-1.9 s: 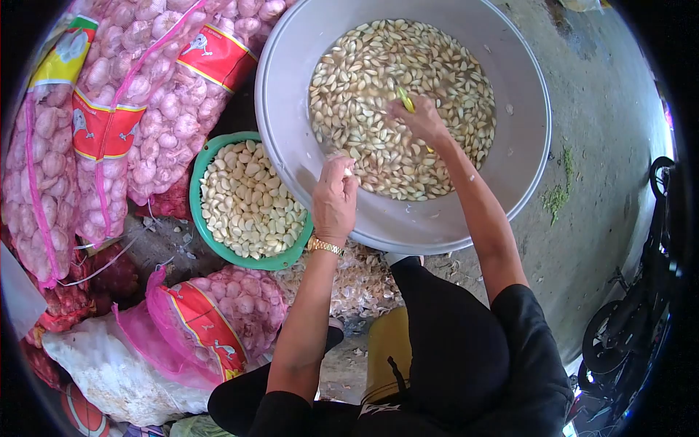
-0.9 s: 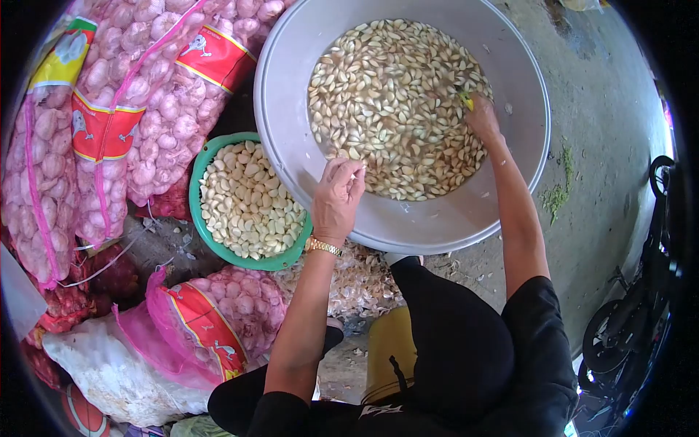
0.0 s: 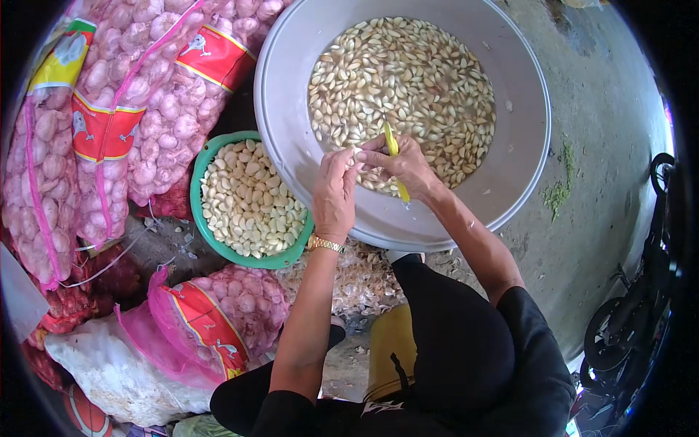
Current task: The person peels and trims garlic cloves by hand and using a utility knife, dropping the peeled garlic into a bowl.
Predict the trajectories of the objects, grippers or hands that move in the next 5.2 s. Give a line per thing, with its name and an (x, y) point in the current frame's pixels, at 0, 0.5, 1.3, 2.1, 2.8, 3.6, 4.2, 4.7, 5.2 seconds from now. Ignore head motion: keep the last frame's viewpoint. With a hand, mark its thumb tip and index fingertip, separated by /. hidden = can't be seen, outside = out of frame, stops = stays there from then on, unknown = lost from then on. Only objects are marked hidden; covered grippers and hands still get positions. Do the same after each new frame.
yellow utility knife: (393, 151) (393, 156) (397, 151) (409, 142) (441, 76) (399, 130) (418, 78) (406, 137) (391, 149)
left hand: (355, 165)/(352, 148) (365, 174)/(357, 157) (359, 151)/(360, 140) (353, 142)/(351, 145) (353, 150)/(351, 139) (352, 151)/(350, 139) (363, 150)/(357, 141) (351, 143)/(354, 134) (354, 142)/(362, 136)
right hand: (363, 155)/(364, 155) (364, 163)/(365, 166) (370, 155)/(370, 155) (383, 147)/(387, 136) (437, 81)/(444, 70) (381, 134)/(381, 134) (410, 83)/(412, 76) (381, 132)/(379, 135) (369, 153)/(372, 152)

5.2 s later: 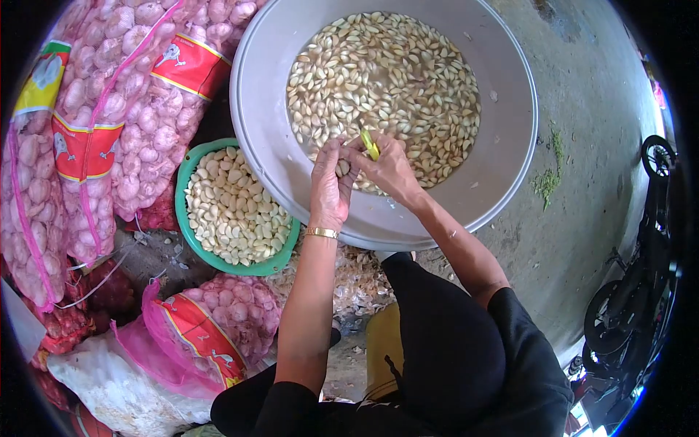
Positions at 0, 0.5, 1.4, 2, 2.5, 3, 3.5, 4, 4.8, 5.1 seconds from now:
yellow utility knife: (371, 147) (377, 146) (388, 135) (354, 134) (394, 131) (409, 132) (399, 150) (407, 146) (401, 130) (339, 124)
handful of garlic cloves: (342, 167) (342, 173) (326, 170) (323, 166) (344, 169) (355, 166) (338, 172) (322, 166) (324, 171) (318, 169)
left hand: (333, 143)/(342, 137) (339, 145)/(340, 144) (310, 143)/(323, 151) (305, 143)/(315, 150) (337, 141)/(340, 143) (354, 149)/(359, 148) (345, 150)/(338, 143) (314, 148)/(318, 140) (310, 150)/(312, 145) (306, 149)/(312, 146)
right hand: (349, 153)/(352, 153) (353, 153)/(358, 152) (387, 142)/(390, 131) (354, 144)/(355, 129) (371, 142)/(373, 137) (383, 134)/(381, 140) (396, 163)/(402, 154) (393, 162)/(394, 152) (391, 137)/(394, 131) (338, 133)/(339, 120)

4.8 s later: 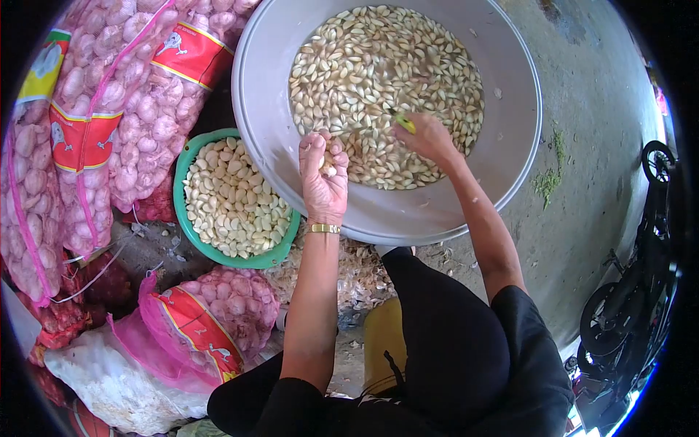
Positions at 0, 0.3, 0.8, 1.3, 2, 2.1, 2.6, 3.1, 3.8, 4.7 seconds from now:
yellow utility knife: (405, 123) (342, 116) (338, 113) (386, 124) (381, 133) (374, 142) outside outside outside outside
handful of garlic cloves: (327, 163) (321, 160) (327, 164) (356, 165) (279, 239) (246, 300) outside outside outside outside
left hand: (314, 141)/(315, 136) (310, 140)/(315, 137) (318, 139)/(318, 137) (357, 134)/(360, 134) (289, 235)/(292, 211) (255, 304)/(249, 276) outside outside outside outside
right hand: (395, 131)/(398, 125) (341, 125)/(342, 112) (332, 122)/(335, 110) (371, 137)/(369, 132) (368, 136)/(381, 128) (354, 160)/(364, 131) outside outside outside outside

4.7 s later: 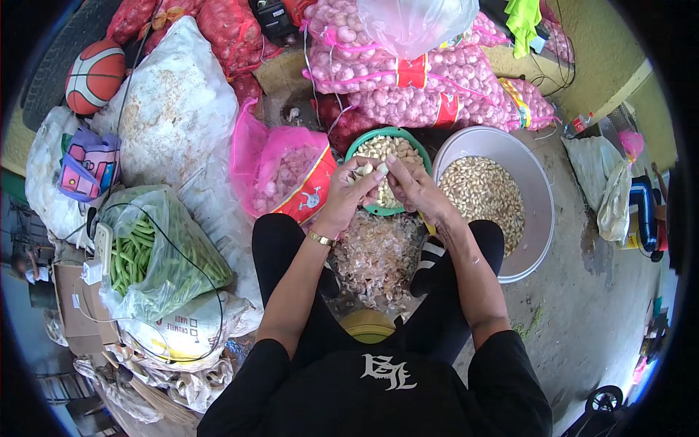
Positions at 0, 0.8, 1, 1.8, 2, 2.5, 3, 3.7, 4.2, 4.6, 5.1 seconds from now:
yellow utility knife: (427, 224) (432, 220) (437, 225) hidden hidden hidden (389, 168) (393, 170) (397, 172) (421, 174) (422, 173)
handful of garlic cloves: (368, 169) (370, 166) (372, 168) (378, 170) (374, 171) (374, 171) (368, 174) (383, 180) (373, 177) (375, 172) (366, 169)
left hand: (380, 173)/(381, 167) (380, 170)/(381, 163) (382, 172)/(381, 167) (387, 176)/(394, 163) (386, 175)/(391, 163) (380, 170)/(388, 159) (383, 171)/(389, 162) (396, 185)/(401, 169) (386, 176)/(388, 165) (382, 172)/(391, 160) (383, 169)/(382, 155)
right hand: (391, 158)/(399, 189) (396, 157)/(402, 184) (395, 159)/(402, 192) (399, 159)/(389, 165) (393, 163)/(386, 167) (393, 164)/(390, 173) (387, 174)/(388, 182) (400, 170)/(392, 181) (390, 175)/(406, 181) (396, 167)/(393, 169) (399, 163)/(396, 161)

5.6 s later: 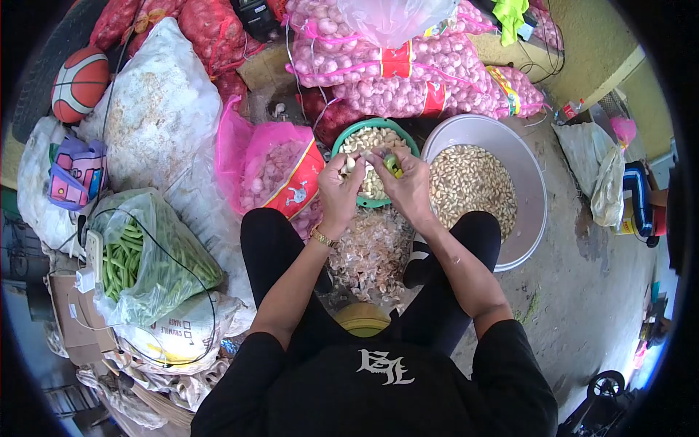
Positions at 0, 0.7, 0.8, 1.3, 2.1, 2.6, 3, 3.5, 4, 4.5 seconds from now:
yellow utility knife: (393, 167) (403, 181) (401, 177) (403, 174) (415, 175) (407, 175) (400, 176) (403, 173) (398, 162) (393, 159)
handful of garlic cloves: (349, 163) (343, 161) (344, 163) (340, 167) (344, 205) (349, 169) (348, 157) (351, 161) (355, 174) (349, 162)
left hand: (362, 161)/(361, 158) (358, 159)/(359, 159) (357, 161)/(359, 161) (355, 168)/(355, 167) (355, 218)/(348, 218) (362, 170)/(362, 157) (360, 157)/(361, 152) stops
right hand: (373, 160)/(376, 153) (372, 157)/(369, 155) (370, 160)/(367, 158) (374, 167)/(370, 165) (382, 177)/(387, 172) (372, 169)/(370, 166) (375, 151)/(369, 153) stops

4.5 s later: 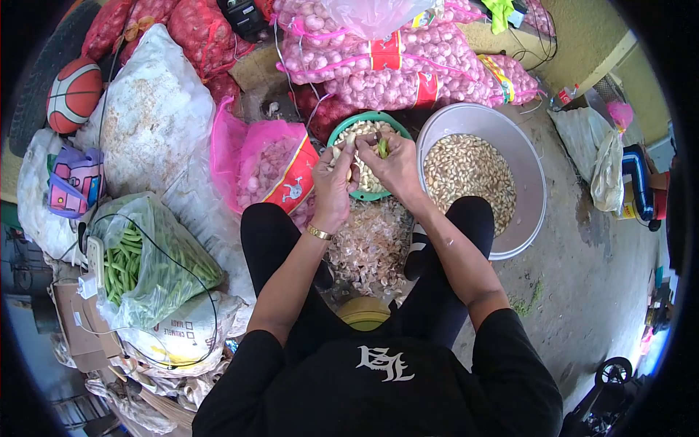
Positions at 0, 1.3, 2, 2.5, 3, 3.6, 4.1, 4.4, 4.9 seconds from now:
yellow utility knife: (383, 149) (385, 147) (385, 146) (390, 154) (378, 184) (388, 149) (390, 166) (371, 144) (398, 188)
handful of garlic cloves: (340, 154) (338, 152) (337, 154) (339, 162) (329, 160) (324, 154) (334, 160) (339, 167) (336, 157)
left hand: (349, 145)/(355, 145) (348, 147)/(352, 142) (350, 148)/(350, 143) (341, 148)/(347, 147) (331, 148)/(344, 144) (341, 153)/(343, 150) (351, 163)/(350, 155) (356, 173)/(356, 160) (345, 152)/(344, 145)
right hand: (360, 145)/(360, 143) (361, 142)/(358, 146) (361, 141)/(360, 144) (363, 146)/(362, 148) (362, 198)/(358, 192) (375, 157)/(384, 153) (367, 137)/(369, 142) (345, 160)/(353, 149) (358, 133)/(361, 146)

